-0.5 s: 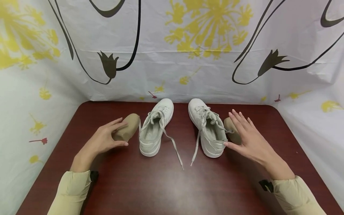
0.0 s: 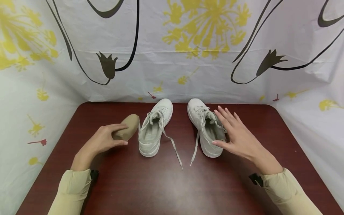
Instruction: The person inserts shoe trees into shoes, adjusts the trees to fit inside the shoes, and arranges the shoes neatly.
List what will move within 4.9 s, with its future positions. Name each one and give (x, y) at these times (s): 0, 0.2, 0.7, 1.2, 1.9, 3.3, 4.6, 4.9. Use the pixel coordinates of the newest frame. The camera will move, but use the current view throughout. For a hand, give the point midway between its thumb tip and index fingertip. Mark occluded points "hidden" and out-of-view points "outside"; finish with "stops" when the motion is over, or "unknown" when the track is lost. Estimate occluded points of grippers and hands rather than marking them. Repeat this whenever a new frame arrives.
tan shoe tree: (127, 127) (128, 127) (129, 127) (129, 127) (128, 126) (130, 120) (134, 130) (136, 132)
left hand: (130, 135) (130, 134) (130, 132) (130, 131) (128, 129) (131, 126) (135, 136) (137, 136)
right hand: (217, 127) (212, 127) (202, 126) (192, 123) (182, 121) (169, 123) (164, 120) (164, 120)

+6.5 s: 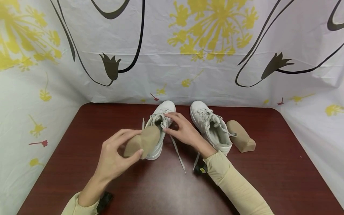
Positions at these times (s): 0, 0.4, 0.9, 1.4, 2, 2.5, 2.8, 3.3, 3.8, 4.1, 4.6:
tan shoe tree: (144, 142) (145, 141) (147, 140) (148, 139) (150, 138) (150, 138) (151, 135) (152, 136) stops
left hand: (145, 141) (149, 137) (153, 135) (154, 134) (157, 132) (158, 132) (159, 129) (157, 135) (159, 135) (157, 132) (156, 132)

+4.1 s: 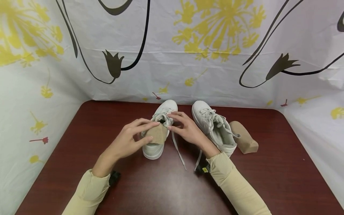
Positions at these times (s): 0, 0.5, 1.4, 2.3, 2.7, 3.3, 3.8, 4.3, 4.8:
left hand: (159, 131) (159, 132) (159, 130) (159, 128) (159, 128) (158, 128) (158, 128) (154, 127) (150, 126)

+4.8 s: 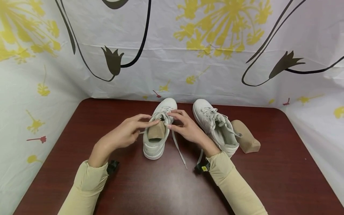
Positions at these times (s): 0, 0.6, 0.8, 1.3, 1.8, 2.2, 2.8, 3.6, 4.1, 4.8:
left hand: (150, 126) (147, 127) (148, 126) (152, 126) (157, 127) (156, 128) stops

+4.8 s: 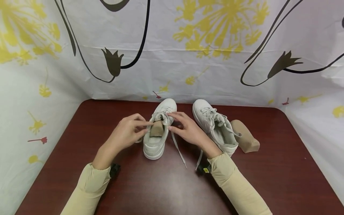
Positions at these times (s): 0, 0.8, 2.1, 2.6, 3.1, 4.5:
tan shoe tree: (157, 129) (157, 129) (154, 126) (146, 125) (140, 125) (118, 125)
white sneaker: (159, 128) (159, 129) (156, 124) (148, 124) (143, 123) (122, 124)
left hand: (154, 128) (152, 124) (149, 122) (140, 122) (134, 122) (111, 122)
right hand: (171, 121) (170, 123) (167, 121) (159, 120) (153, 119) (128, 119)

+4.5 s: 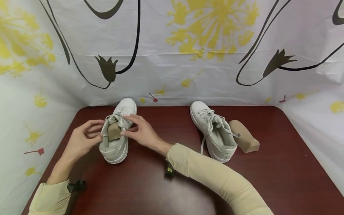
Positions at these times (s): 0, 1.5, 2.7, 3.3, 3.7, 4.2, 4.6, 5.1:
tan shoe tree: (114, 131) (101, 131) stops
white sneaker: (118, 131) (106, 130) stops
left hand: (107, 129) (93, 128) (93, 122) (99, 118) (113, 122) (124, 125) (136, 131) (146, 133)
right hand: (125, 125) (111, 125) (114, 128) (122, 131) (128, 134) (137, 134) (147, 138) (155, 142)

